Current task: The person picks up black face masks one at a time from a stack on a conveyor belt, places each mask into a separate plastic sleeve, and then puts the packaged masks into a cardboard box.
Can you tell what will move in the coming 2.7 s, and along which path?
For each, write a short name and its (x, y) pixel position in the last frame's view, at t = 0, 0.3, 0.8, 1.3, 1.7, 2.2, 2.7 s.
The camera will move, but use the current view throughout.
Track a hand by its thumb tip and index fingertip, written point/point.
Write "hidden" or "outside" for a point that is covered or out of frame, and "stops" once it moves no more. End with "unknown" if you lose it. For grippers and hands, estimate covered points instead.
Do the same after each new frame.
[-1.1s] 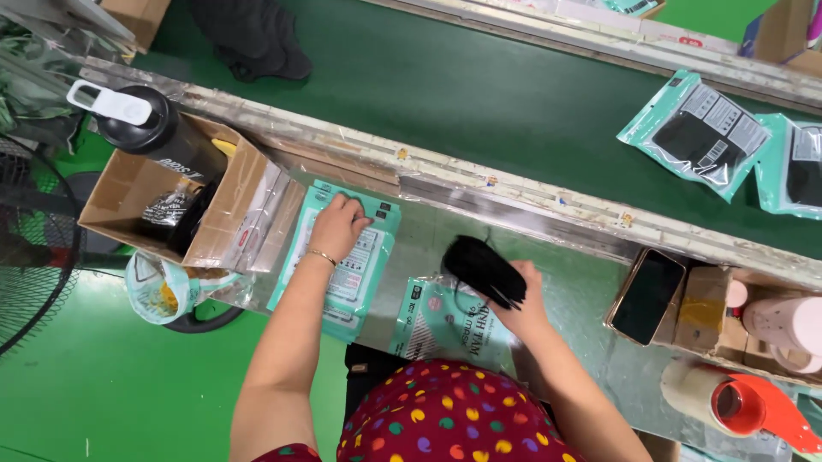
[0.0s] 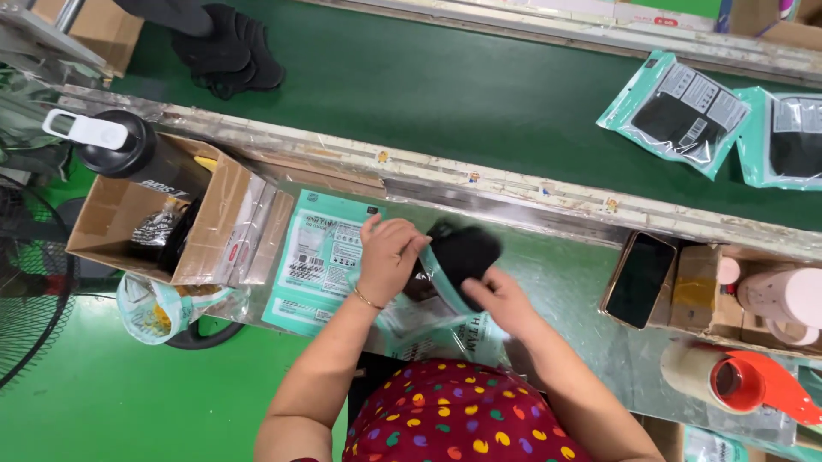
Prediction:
stack of black face masks: (462, 261) (428, 304) (436, 313) (549, 199) (697, 100) stops
teal and clear plastic sleeve: (424, 295) (427, 302) (441, 311) (547, 198) (705, 91) stops
stack of black face masks: (231, 55) (231, 55) (231, 55) (231, 55) (330, 58) (498, 250) (458, 269)
left hand: (430, 243)/(427, 246) (445, 253)/(441, 254) (455, 271)/(448, 266) (395, 185)/(381, 162) (357, 105)/(340, 78) (453, 272)/(463, 240) (435, 269)/(435, 227)
right hand: (466, 294)/(463, 286) (454, 313)/(453, 308) (464, 281)/(468, 280) (564, 243)/(557, 237) (491, 269)/(493, 262) (484, 261)/(489, 230) (458, 287)/(474, 246)

